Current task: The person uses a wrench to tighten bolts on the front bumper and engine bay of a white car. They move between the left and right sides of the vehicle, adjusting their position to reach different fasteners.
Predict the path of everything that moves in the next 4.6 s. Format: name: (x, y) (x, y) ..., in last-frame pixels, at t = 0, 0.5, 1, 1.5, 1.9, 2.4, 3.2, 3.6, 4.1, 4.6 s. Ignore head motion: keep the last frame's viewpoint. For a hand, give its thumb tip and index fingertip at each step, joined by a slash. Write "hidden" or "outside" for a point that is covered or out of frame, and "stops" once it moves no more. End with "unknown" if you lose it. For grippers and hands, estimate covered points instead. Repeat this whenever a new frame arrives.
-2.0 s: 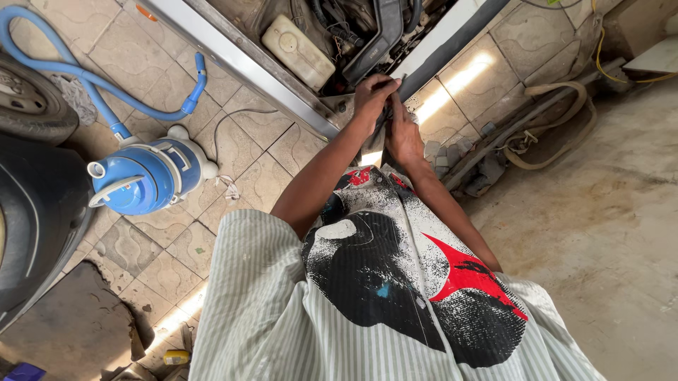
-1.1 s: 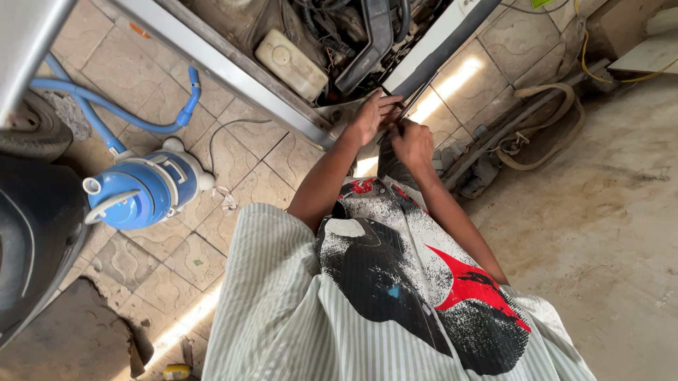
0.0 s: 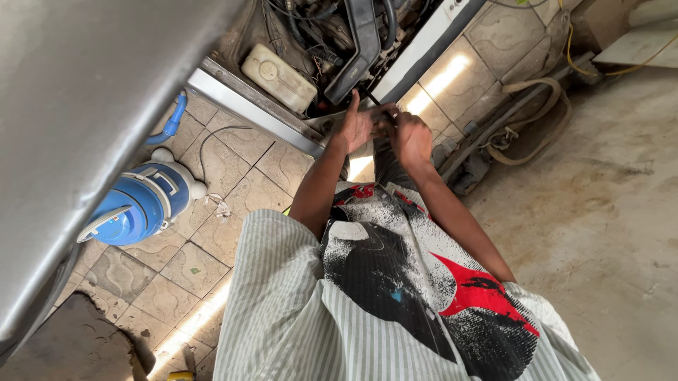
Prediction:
black T-handle socket wrench: (380, 107) (381, 107) (378, 106) (378, 105) (377, 104) (378, 101) (382, 104) (375, 105) (387, 108) (449, 137)
left hand: (351, 82)/(401, 102) (353, 85)/(395, 100) (350, 86)/(391, 97) (350, 85)/(393, 96) (351, 85)/(388, 97) (356, 82)/(394, 93) (358, 80)/(391, 92) (343, 71)/(388, 94) (360, 92)/(396, 103) (429, 93)/(436, 95)
right hand: (385, 125)/(397, 113) (399, 129)/(391, 118) (410, 130)/(414, 95) (398, 119)/(426, 96) (394, 125)/(391, 110) (406, 130)/(384, 119) (399, 124)/(401, 89) (377, 116)/(398, 92) (400, 142)/(405, 137) (473, 186)/(477, 183)

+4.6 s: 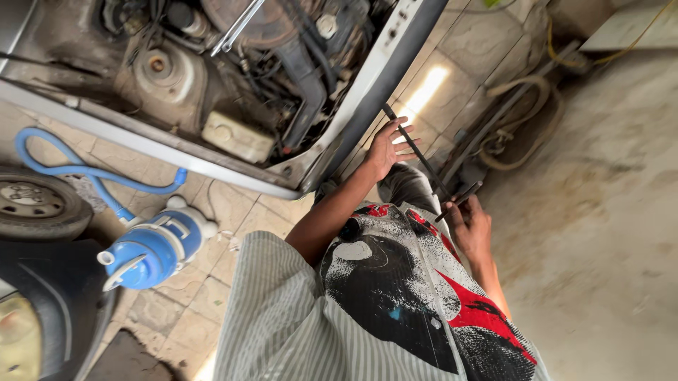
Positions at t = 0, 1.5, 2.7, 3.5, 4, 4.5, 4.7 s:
black T-handle socket wrench: (422, 159) outside (454, 145) (470, 171) (488, 179) (408, 230) (343, 247)
left hand: (395, 120)/(407, 119) outside (455, 134)/(461, 141) (473, 169)/(469, 173) (488, 178)/(489, 177) (414, 232)/(416, 229) (352, 249)/(358, 242)
right hand: (450, 205)/(455, 201) outside outside (567, 7)/(557, 4) (523, 16)/(519, 13) (385, 106)/(377, 100) (378, 135)/(370, 133)

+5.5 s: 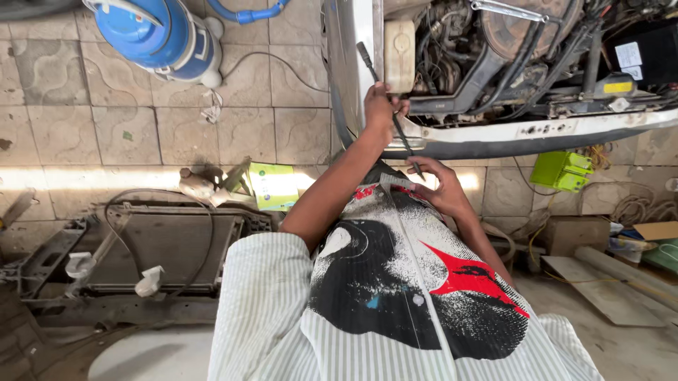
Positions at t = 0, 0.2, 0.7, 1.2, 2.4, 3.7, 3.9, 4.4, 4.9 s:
black T-handle socket wrench: (393, 114) (402, 94) (413, 51) (409, 5) (412, 13) (411, 12) (410, 10) (405, 11) outside
left hand: (379, 78)/(391, 83) (397, 62)/(401, 60) (427, 15)/(426, 13) outside/(437, 7) (426, 4)/outside outside/(430, 9) outside outside outside
right hand: (416, 183)/(412, 160) (419, 148)/(424, 129) (420, 79)/(427, 65) (412, 55)/(423, 35) (431, 42)/(454, 52) (421, 53)/(427, 59) (420, 55)/(426, 63) (412, 54)/(417, 57) (403, 43)/(409, 36)

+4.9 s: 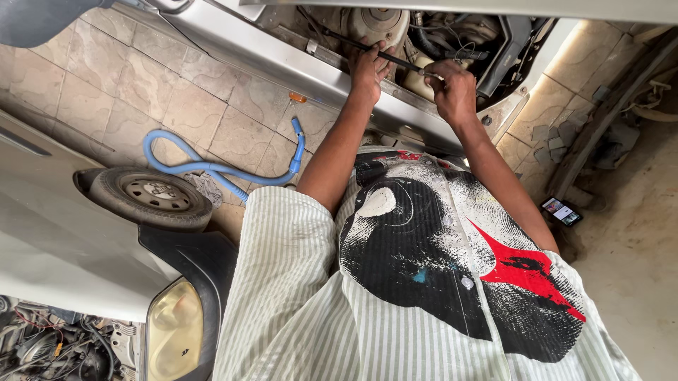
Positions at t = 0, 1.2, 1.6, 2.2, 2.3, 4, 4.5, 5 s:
black T-handle socket wrench: (383, 55) (386, 43) (381, 45) (383, 51) (381, 49) (398, 52) (483, 100) (522, 123)
left hand: (378, 37)/(367, 26) (379, 23)/(380, 20) (382, 24)/(385, 24) (384, 30)/(383, 27) (383, 32)/(377, 26) (391, 25)/(398, 26) (510, 107)/(506, 106) (549, 133)/(543, 133)
right hand: (426, 74)/(425, 65) (427, 70)/(443, 45) (425, 55)/(432, 49) (429, 70)/(446, 37) (422, 75)/(434, 53) (427, 73)/(429, 43) (517, 148)/(522, 134) (567, 175)/(560, 158)

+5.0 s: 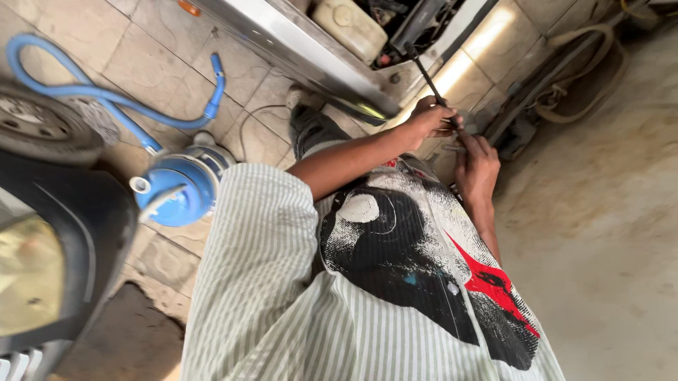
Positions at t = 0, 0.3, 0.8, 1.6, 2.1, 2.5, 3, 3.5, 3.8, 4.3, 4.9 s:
black T-handle socket wrench: (435, 93) (435, 104) (414, 111) (410, 102) (409, 103) (413, 103) (411, 102) (410, 107) stops
left hand: (458, 109)/(454, 109) (454, 114)/(456, 116) (428, 109)/(426, 111) (418, 94)/(424, 97) (414, 91)/(422, 94) (412, 90)/(420, 94) (412, 90)/(421, 94) (411, 94)/(417, 98) (414, 93)/(417, 98) (411, 98)/(423, 103) (413, 96)/(423, 99)
right hand: (463, 150)/(460, 132) (464, 151)/(464, 141) (444, 141)/(444, 134) (454, 127)/(436, 117) (452, 127)/(441, 122) (446, 126)/(466, 90) (454, 121)/(470, 112) (453, 126)/(459, 119) (450, 123)/(454, 115) (446, 129)/(462, 118) (448, 123)/(457, 118)

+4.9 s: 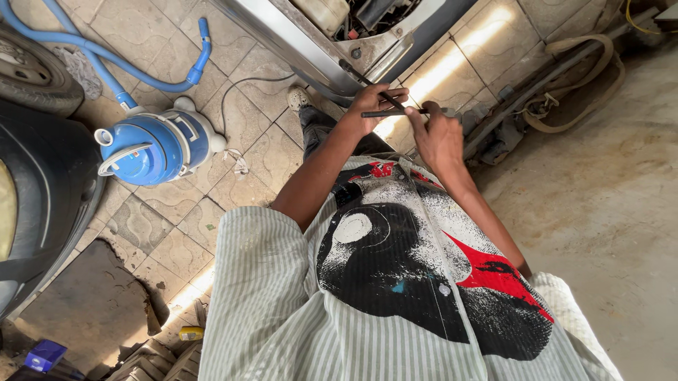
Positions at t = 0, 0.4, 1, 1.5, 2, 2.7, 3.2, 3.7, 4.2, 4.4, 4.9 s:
black T-handle socket wrench: (376, 89) (378, 92) (282, 135) (234, 222) (280, 261) (299, 266) (296, 269) (298, 266) (302, 262) (301, 262) (309, 261)
left hand: (387, 80)/(397, 85) (390, 88)/(396, 90) (306, 154)/(307, 155) (241, 220)/(246, 221) (285, 259)/(291, 259) (303, 262)/(311, 264) (301, 265)/(309, 266) (304, 262)/(309, 262) (306, 259)/(312, 260) (306, 258)/(312, 259) (314, 258)/(319, 259)
right hand: (410, 109)/(423, 106) (415, 113)/(419, 91) (402, 81)/(407, 88) (354, 61)/(372, 66) (348, 70)/(364, 65) (357, 54)/(369, 51) (360, 65)/(359, 42) (358, 58)/(361, 52) (359, 47)/(357, 51) (360, 44)/(359, 43) (360, 52)/(364, 56)

